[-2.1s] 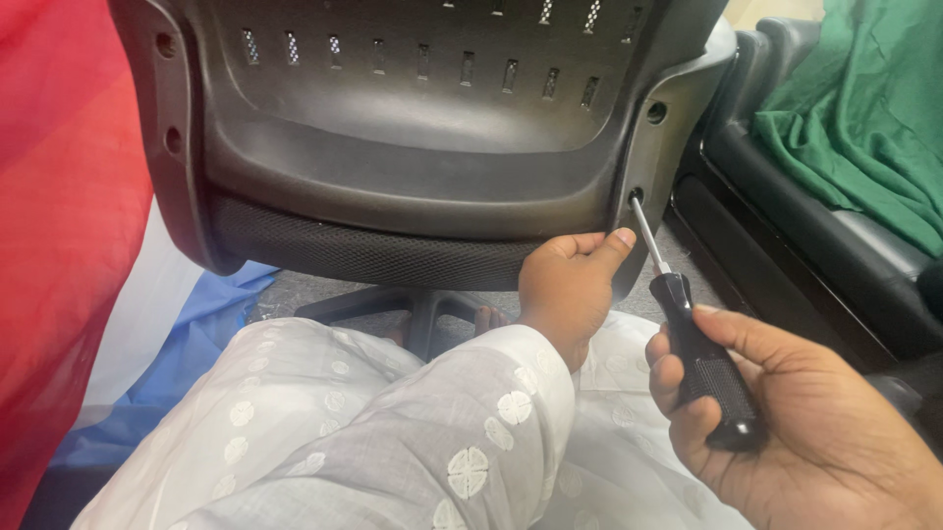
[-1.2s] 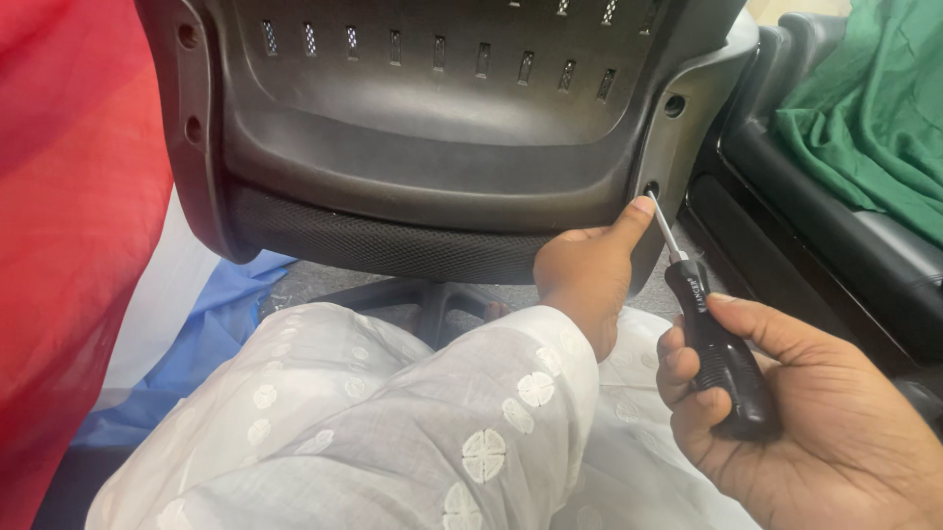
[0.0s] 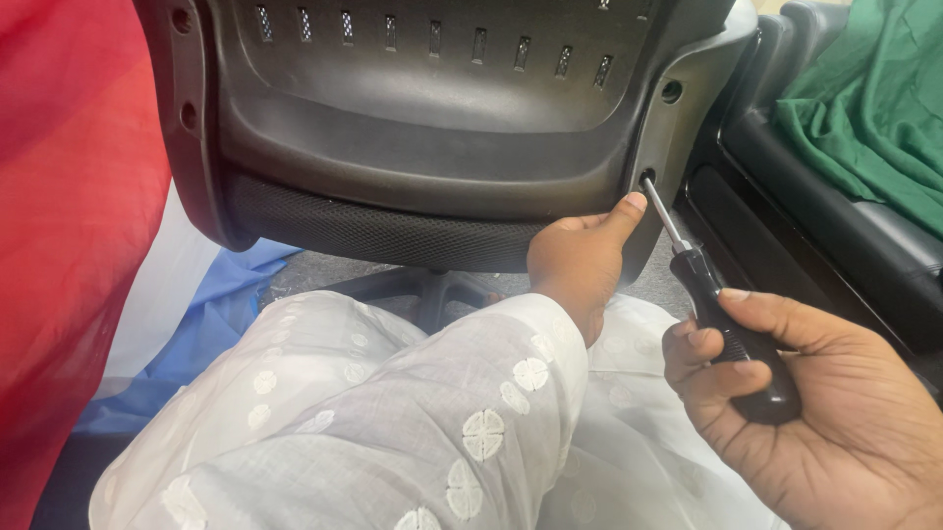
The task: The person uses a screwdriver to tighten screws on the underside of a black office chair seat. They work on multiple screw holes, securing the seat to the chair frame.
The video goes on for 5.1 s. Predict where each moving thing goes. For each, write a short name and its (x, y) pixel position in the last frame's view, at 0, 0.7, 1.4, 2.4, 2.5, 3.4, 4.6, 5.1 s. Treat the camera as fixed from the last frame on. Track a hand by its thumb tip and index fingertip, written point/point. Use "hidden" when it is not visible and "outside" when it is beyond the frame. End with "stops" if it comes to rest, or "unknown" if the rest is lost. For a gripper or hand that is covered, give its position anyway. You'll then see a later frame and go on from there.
left hand: (639, 196)/(625, 222) (636, 196)/(624, 222) (639, 198)/(625, 221) (636, 201)/(623, 221) (637, 201)/(624, 220) (636, 205)/(623, 222) (633, 210)/(617, 227) (635, 193)/(594, 225)
right hand: (735, 303)/(699, 325) (737, 295)/(706, 317) (737, 302)/(710, 320) (733, 294)/(688, 301) (744, 284)/(692, 310) (734, 287)/(696, 305) (728, 295)/(697, 316) (727, 300)/(694, 309)

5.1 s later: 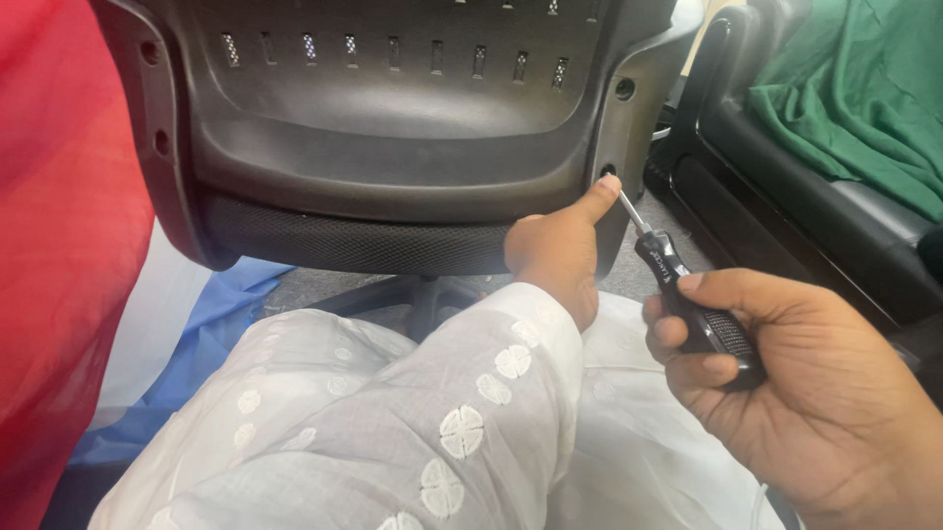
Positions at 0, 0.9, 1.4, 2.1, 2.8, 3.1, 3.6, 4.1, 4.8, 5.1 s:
black-handled screwdriver: (670, 277) (669, 288) (656, 288) (650, 277) (657, 286) (655, 277) (663, 288) (660, 281) (660, 285) (653, 279)
left hand: (607, 185)/(572, 219) (592, 199)/(584, 215) (593, 200)/(585, 217) (592, 206)/(584, 221) (595, 205)/(584, 221) stops
right hand: (697, 282)/(668, 292) (700, 288)/(662, 302) (684, 289)/(654, 309) (671, 271)/(621, 282) (678, 268)/(624, 297) (684, 271)/(637, 286) (684, 270)/(641, 297) (677, 261)/(636, 293) (679, 260)/(633, 271) (674, 257)/(626, 276)

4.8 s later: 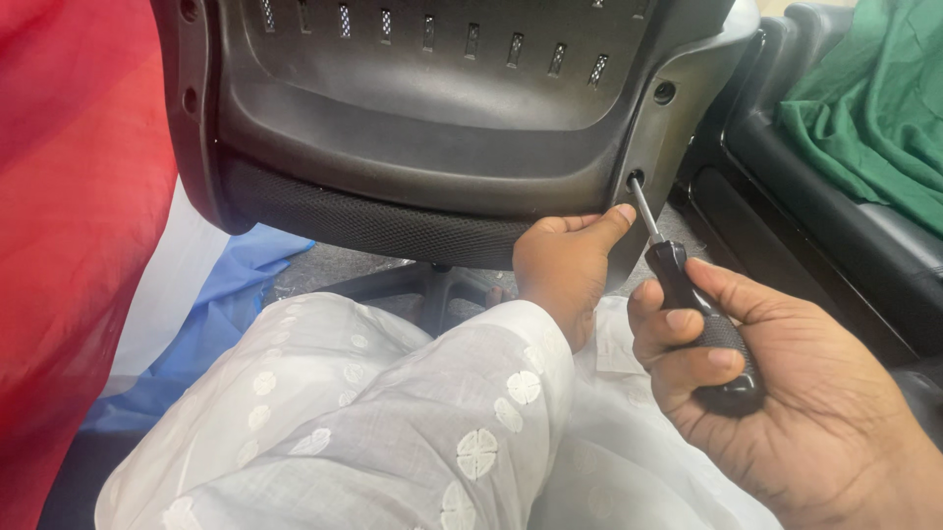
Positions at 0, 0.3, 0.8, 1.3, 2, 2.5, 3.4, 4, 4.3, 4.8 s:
black-handled screwdriver: (681, 293) (676, 286) (691, 275) (684, 290) (683, 287) (713, 270) (704, 254) (691, 282) (684, 280) (693, 281)
left hand: (628, 206)/(609, 220) (624, 206)/(608, 218) (632, 210)/(616, 220) (629, 215)/(609, 253) (644, 227)/(603, 257) (636, 233)/(600, 254) (633, 237)/(601, 257) (631, 236)/(602, 249) (626, 239)/(600, 257) (624, 244)/(599, 247)
right hand: (704, 268)/(654, 277) (699, 265)/(648, 281) (702, 271)/(668, 269) (700, 271)/(672, 284) (704, 287)/(674, 299) (731, 268)/(687, 259) (722, 254)/(685, 249) (702, 264)/(669, 272) (703, 257)/(668, 266) (714, 273)/(667, 285)

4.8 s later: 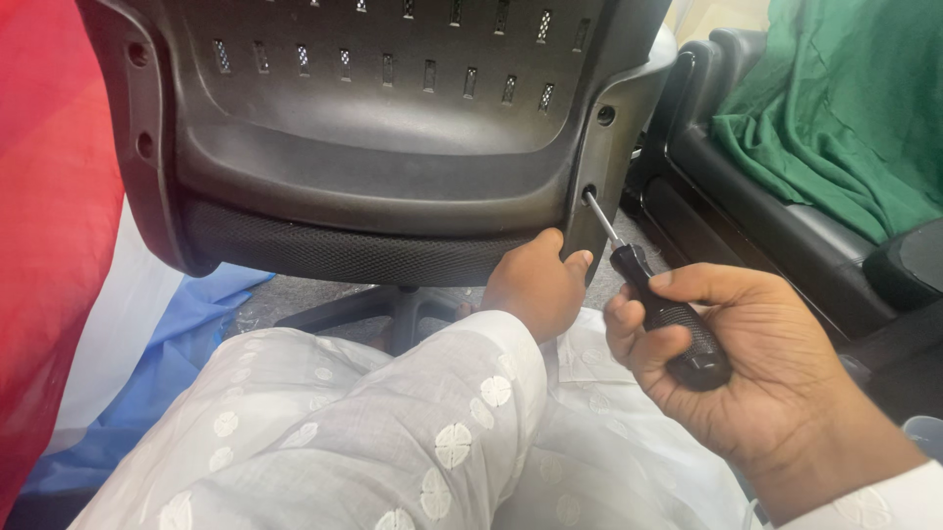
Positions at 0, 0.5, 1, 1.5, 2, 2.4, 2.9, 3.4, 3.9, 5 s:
black-handled screwdriver: (645, 287) (635, 301) (672, 269) (654, 272) (670, 271) (646, 314) (634, 285) (681, 111) (663, 105) (655, 102)
brass screw: hidden hidden hidden hidden hidden (570, 365) (599, 238) (625, 121) (615, 115) (605, 117)
left hand: (583, 256)/(561, 259) (582, 258)/(558, 260) (582, 256)/(553, 243) (579, 260)/(554, 255) (579, 272)/(546, 255) (571, 256)/(600, 325) (656, 249)/(664, 298) (503, 279)/(476, 161) (510, 281)/(478, 161) (513, 281)/(481, 164)
right hand: (663, 278)/(623, 293) (649, 287)/(628, 282) (709, 248)/(658, 273) (675, 260)/(653, 269) (709, 279)/(656, 278) (601, 327)/(602, 326) (596, 290)/(593, 310) (624, 127)/(641, 124) (612, 120)/(628, 116) (608, 116)/(618, 116)

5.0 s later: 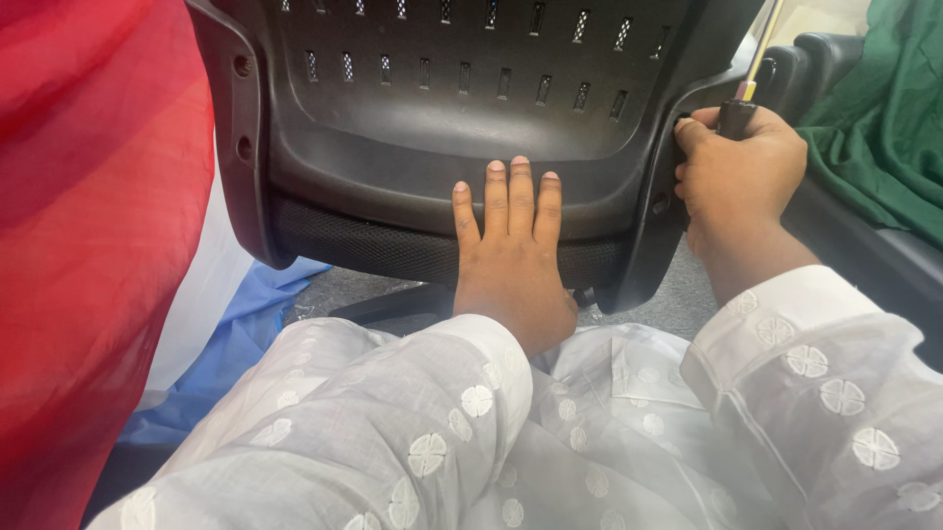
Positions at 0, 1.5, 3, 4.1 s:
left hand: (571, 288)/(547, 169) (560, 289)/(550, 174) (558, 294)/(559, 174) (547, 295)/(558, 177)
right hand: (683, 124)/(695, 125) (693, 112)/(712, 139) (695, 116)/(711, 121) (698, 101)/(721, 111)

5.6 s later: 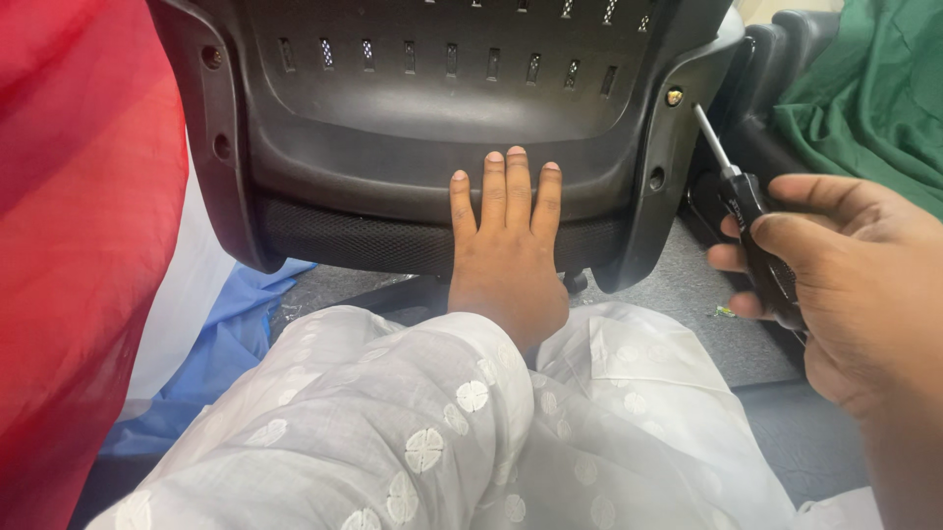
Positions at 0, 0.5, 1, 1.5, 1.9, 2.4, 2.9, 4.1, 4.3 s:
black-handled screwdriver: (746, 209) (725, 201) (740, 188) (758, 179) (746, 173) (761, 172) (765, 165) (753, 172) (738, 179)
left hand: (537, 271)/(544, 162) (536, 271)/(544, 163) (533, 274)/(542, 164) (538, 277)/(546, 167) (538, 279)/(547, 169) (533, 284)/(550, 173) (526, 285)/(549, 176) stops
right hand: (766, 223)/(778, 193) (753, 200)/(753, 188) (768, 186)/(743, 207) (800, 173)/(744, 207) (796, 171)/(732, 203) (808, 161)/(762, 192) (823, 146)/(746, 167) (811, 149)/(726, 183) (786, 180)/(735, 209)

